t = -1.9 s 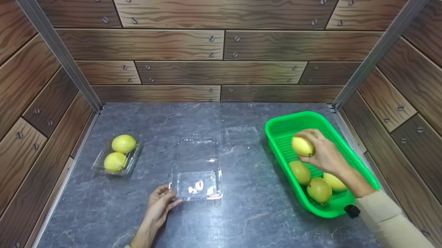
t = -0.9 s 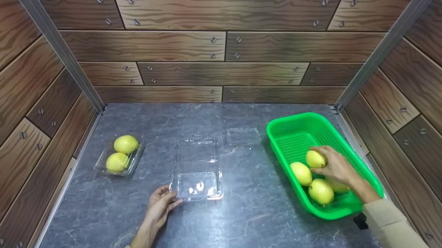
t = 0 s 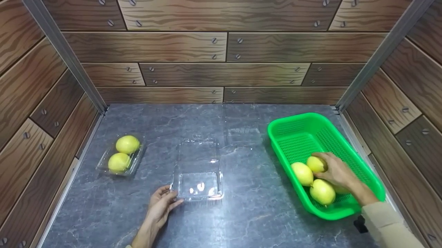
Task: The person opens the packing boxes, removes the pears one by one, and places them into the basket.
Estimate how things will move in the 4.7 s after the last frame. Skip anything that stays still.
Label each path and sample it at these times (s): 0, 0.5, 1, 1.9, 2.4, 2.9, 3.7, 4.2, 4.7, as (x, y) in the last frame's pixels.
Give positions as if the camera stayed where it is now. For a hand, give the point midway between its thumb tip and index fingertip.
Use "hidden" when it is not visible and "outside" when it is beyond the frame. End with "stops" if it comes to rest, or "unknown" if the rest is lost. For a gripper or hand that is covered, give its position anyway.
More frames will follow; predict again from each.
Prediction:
right hand: (316, 166) (316, 161) (305, 153) (266, 162) (244, 174) (230, 187) (217, 197) (216, 196) (216, 193)

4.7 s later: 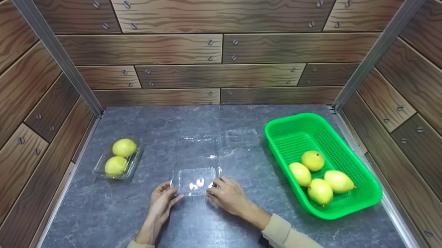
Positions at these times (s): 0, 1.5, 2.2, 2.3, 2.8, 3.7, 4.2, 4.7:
empty clear plastic clamshell box: (197, 167) (198, 147) (198, 139) (199, 138) (199, 133) (200, 127) stops
left hand: (184, 186) (185, 165) (186, 155) (186, 153) (186, 148) (188, 140) (186, 138) (184, 145)
right hand: (214, 195) (214, 171) (214, 162) (214, 160) (217, 156) (219, 149) (218, 149) (221, 151)

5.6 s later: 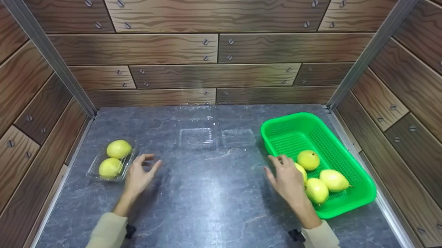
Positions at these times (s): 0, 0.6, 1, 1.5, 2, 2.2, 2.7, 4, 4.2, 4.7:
clear plastic clamshell box with two pears: (114, 159) (114, 159) (114, 159) (115, 159) (115, 159) (115, 159) (118, 161) (136, 168) (139, 169) (146, 172)
left hand: (167, 161) (144, 165) (137, 168) (138, 169) (135, 168) (135, 168) (137, 172) (153, 181) (156, 182) (163, 185)
right hand: (272, 164) (288, 173) stops

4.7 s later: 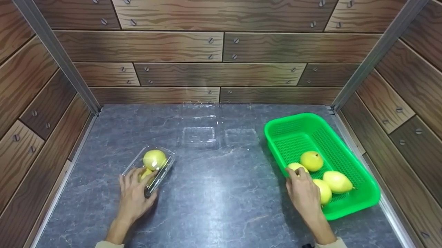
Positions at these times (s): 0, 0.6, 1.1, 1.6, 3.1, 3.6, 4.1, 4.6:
clear plastic clamshell box with two pears: (148, 169) (155, 171) (159, 172) (160, 173) (187, 179) (198, 180) (207, 182) (214, 183)
left hand: (165, 182) (172, 186) (175, 187) (176, 187) (197, 198) (205, 199) (214, 200) (220, 201)
right hand: (291, 176) (291, 176) (291, 176) (291, 176) (291, 176) (291, 176) (290, 175) (272, 175)

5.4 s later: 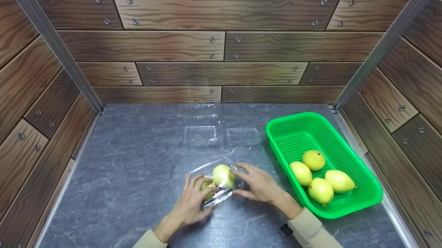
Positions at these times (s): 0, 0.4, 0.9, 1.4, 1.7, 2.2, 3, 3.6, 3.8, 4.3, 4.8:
left hand: (223, 199) (223, 199) (222, 199) (216, 198) (213, 196) (209, 193) (204, 185) (203, 181) (200, 179) (198, 185) (205, 192)
right hand: (237, 183) (232, 187) (235, 188) (238, 192) (239, 195) (238, 201) (232, 207) (228, 209) (230, 208) (242, 201) (245, 200)

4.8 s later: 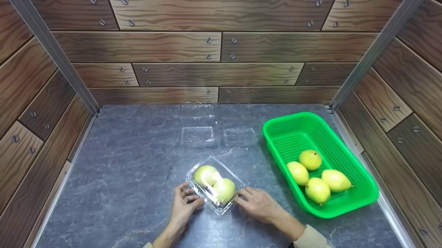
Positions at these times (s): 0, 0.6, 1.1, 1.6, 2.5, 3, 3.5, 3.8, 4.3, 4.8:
right hand: (242, 200) (241, 201) (240, 202) (237, 204) (231, 207) (231, 207) (232, 207) (232, 206) (235, 199) (244, 182)

